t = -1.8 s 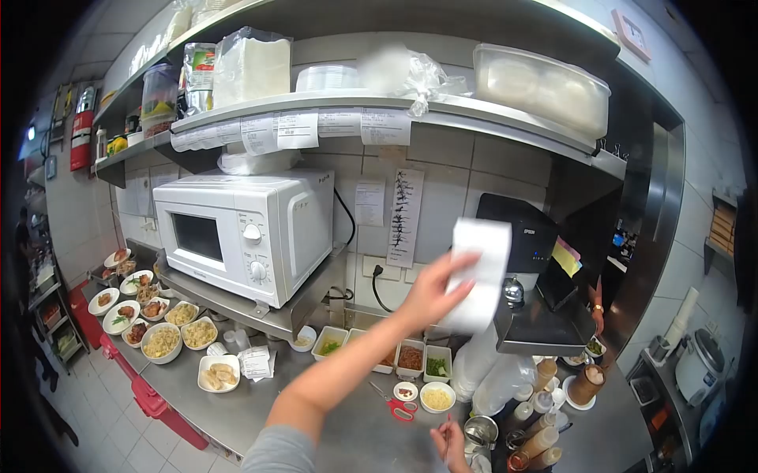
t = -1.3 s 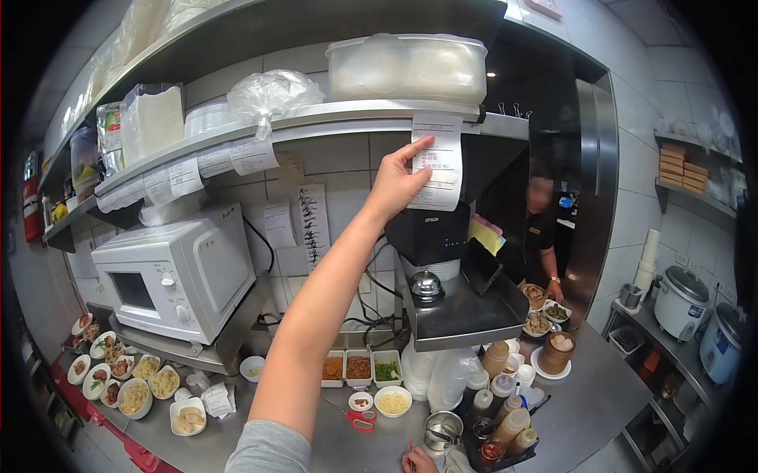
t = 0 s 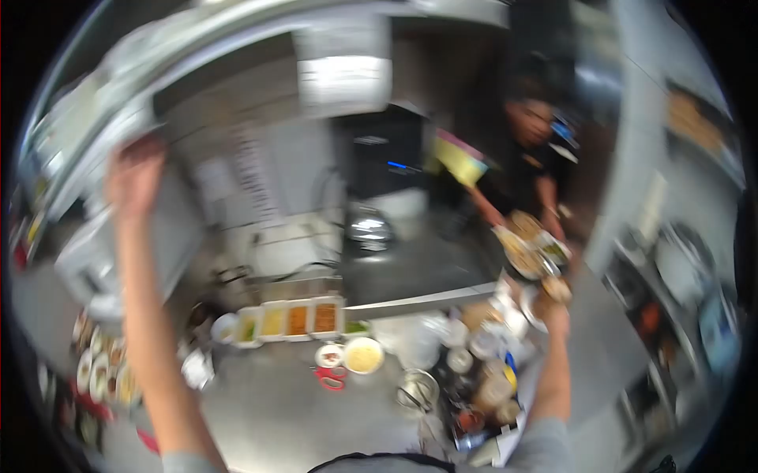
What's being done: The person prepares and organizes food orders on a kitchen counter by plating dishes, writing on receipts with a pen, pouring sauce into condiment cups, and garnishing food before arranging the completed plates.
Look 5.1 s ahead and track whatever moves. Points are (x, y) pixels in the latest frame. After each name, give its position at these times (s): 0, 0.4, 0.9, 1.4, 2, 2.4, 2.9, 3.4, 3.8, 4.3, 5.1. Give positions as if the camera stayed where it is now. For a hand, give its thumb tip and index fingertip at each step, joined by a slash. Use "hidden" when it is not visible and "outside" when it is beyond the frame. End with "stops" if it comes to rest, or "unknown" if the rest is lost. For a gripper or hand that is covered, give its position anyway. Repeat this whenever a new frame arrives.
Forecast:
short paper receipt: (134, 121) (135, 130) (297, 341) (324, 423) (321, 421) (253, 254) (236, 76) hidden hidden hidden hidden
red pen: hidden hidden (416, 401) (345, 422) (334, 427) (360, 404) (360, 410) (360, 421) (338, 418) (307, 413) (307, 413)
square white plate of spring rolls: (173, 393) (173, 393) (173, 393) (173, 393) (173, 393) (173, 393) (173, 393) (173, 393) (174, 392) (285, 426) (319, 431)
left hand: (117, 150)/(125, 143) (120, 142)/(128, 129) (280, 358)/(283, 328) (322, 438)/(317, 421) (320, 438)/(315, 418) (242, 287)/(239, 265) (210, 92)/(203, 62) (210, 376)/(206, 376) (183, 401)/(178, 401) (280, 452)/(277, 432) (300, 422)/(298, 406)
right hand: (542, 303)/(551, 303) (560, 296)/(555, 307) (397, 374)/(382, 382) (342, 412)/(345, 403) (336, 417)/(334, 416) (365, 409)/(379, 410) (369, 415)/(379, 413) (371, 415)/(379, 409) (352, 414)/(352, 411) (299, 436)/(290, 421) (341, 440)/(327, 416)

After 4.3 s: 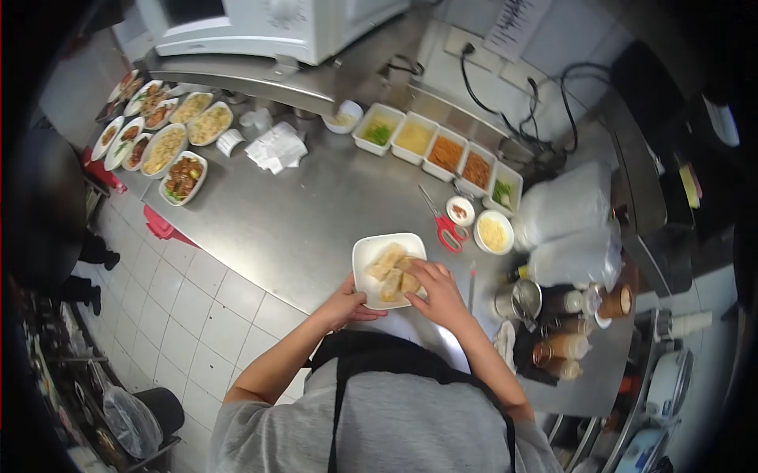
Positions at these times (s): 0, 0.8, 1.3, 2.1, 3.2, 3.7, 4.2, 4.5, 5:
square white plate of spring rolls: (390, 271) (428, 296) stops
left hand: (365, 299)/(366, 270) (410, 273)/(417, 253) (410, 312)/(429, 271) (409, 319)/(426, 280) (411, 279)/(424, 268) (416, 290)/(426, 289) (414, 289)/(424, 285) (411, 291)/(424, 285) (421, 291)/(423, 291)
right hand: (414, 294)/(414, 272) (446, 315)/(451, 283) (450, 311)/(450, 277) (443, 280)/(438, 275) (435, 297)/(433, 282) (423, 326)/(428, 299) (414, 326)/(426, 298) (419, 320)/(432, 292) (429, 328)/(439, 302)

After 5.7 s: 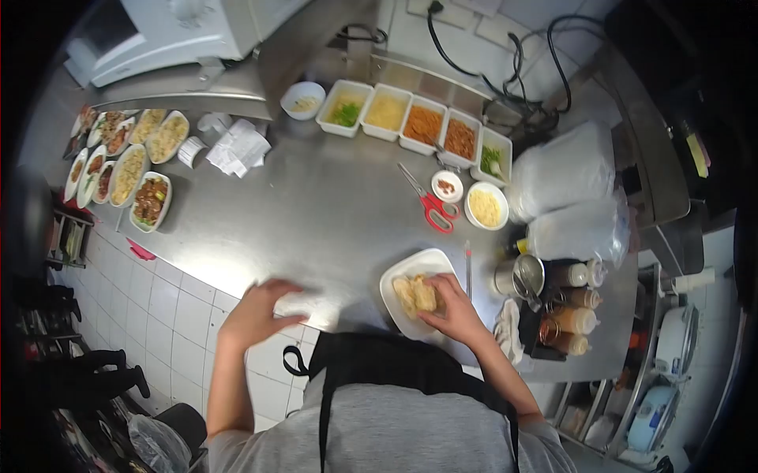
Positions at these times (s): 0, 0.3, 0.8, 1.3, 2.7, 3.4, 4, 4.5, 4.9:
green herb sprig: hidden hidden hidden hidden (352, 98) (370, 80) (350, 86) (342, 87) (334, 88)
left hand: (303, 316)/(295, 293) (340, 129)/(344, 121) (334, 100)/(334, 98) (334, 104)/(336, 101) (349, 84)/(347, 84) (351, 75)/(356, 70) (350, 77)/(344, 66) (345, 87)/(340, 86) (324, 79)/(330, 75)
right hand: (423, 314)/(430, 282) (454, 299)/(469, 268) (465, 277)/(475, 254) (386, 203)/(383, 183) (354, 81)/(352, 83) (387, 56)/(378, 64) (355, 64)/(351, 69) (354, 82)/(353, 82) (349, 82)/(341, 84)

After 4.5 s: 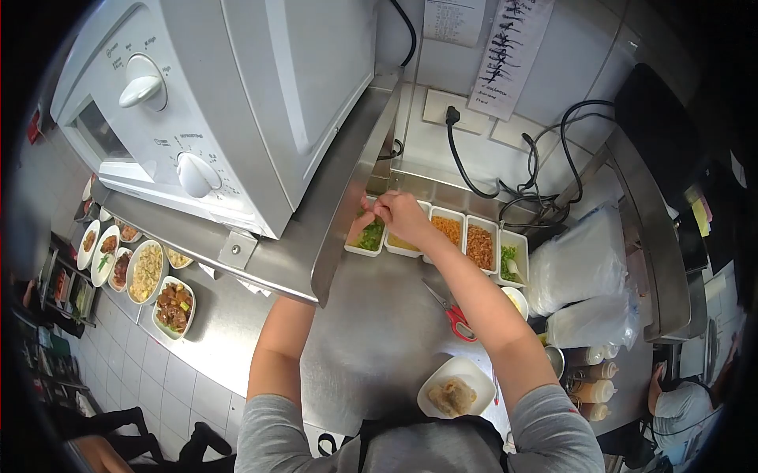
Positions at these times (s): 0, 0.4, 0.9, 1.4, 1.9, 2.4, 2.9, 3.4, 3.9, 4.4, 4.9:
square white plate of spring rolls: (456, 391) (456, 391) (456, 391) (456, 391) (456, 391) (456, 391) (456, 391) (456, 391) (456, 391) (458, 394) (495, 407)
green herb sprig: (369, 221) (363, 228) (431, 319) (514, 378) (459, 400) (464, 410) (464, 409) (460, 394) (458, 399) (457, 401) (503, 415)
left hand: (369, 213)/(363, 211) (353, 218)/(358, 212) (417, 314)/(430, 299) (453, 407)/(467, 392) (450, 411)/(460, 394) (467, 387)/(466, 385) (456, 410)/(458, 403) (454, 403)/(450, 399) (448, 410)/(446, 404) (442, 415)/(438, 389) (454, 386)/(470, 372)
right hand: (378, 209)/(377, 208) (378, 222)/(370, 221) (437, 333)/(436, 319) (515, 385)/(513, 380) (459, 402)/(465, 399) (463, 420)/(471, 409) (471, 409)/(473, 406) (484, 402)/(487, 388) (472, 405)/(471, 393) (496, 393)/(500, 380) (531, 413)/(524, 406)

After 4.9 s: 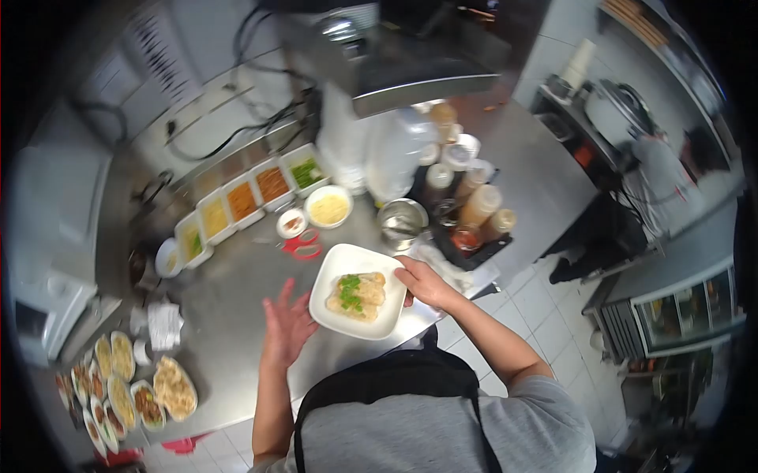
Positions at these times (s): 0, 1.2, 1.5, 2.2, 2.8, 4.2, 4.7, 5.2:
square white plate of spring rolls: (358, 291) (515, 140) (506, 128) stops
green herb sprig: (349, 293) (514, 133) (504, 123) stops
small white sauce dish: hidden (461, 149) (461, 149) (490, 162) (509, 157) stops
red sauce squeeze bottle: hidden (397, 118) (397, 118) (397, 118) (397, 118) (551, 138) (552, 181) (549, 175)
left hand: (265, 298)/(296, 279) (427, 303)/(420, 287) (435, 295)/(429, 279) (435, 292)/(433, 276) (437, 290)/(433, 273) unknown
right hand: (398, 271)/(391, 271) (528, 152)/(526, 153) (485, 137)/(483, 141) (496, 156)/(494, 158) (487, 125)/(489, 114) (548, 121)/(538, 111) (532, 167)/(524, 179) (528, 164)/(523, 179)

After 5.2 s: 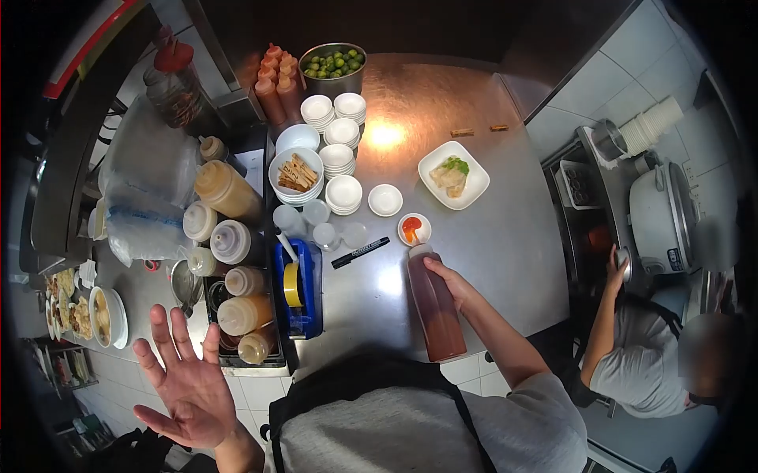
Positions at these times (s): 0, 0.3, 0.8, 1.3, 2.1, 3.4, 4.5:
small white sauce dish: (413, 229) (413, 229) (413, 229) (413, 229) (401, 245) hidden hidden
red sauce squeeze bottle: (436, 302) (435, 301) (407, 260) (211, 111) (77, 308) hidden hidden
left hand: (136, 411)/(132, 332) (134, 397)/(138, 320) (129, 405)/(128, 338) (140, 463)/(118, 406) (182, 453)/(206, 409) (87, 396)/(89, 385) (72, 365)/(75, 352)
right hand: (426, 258)/(415, 272) (428, 261)/(417, 273) (412, 228)/(403, 207) (213, 140)/(230, 94) (393, 264)/(421, 222) (50, 329)/(44, 320) unknown

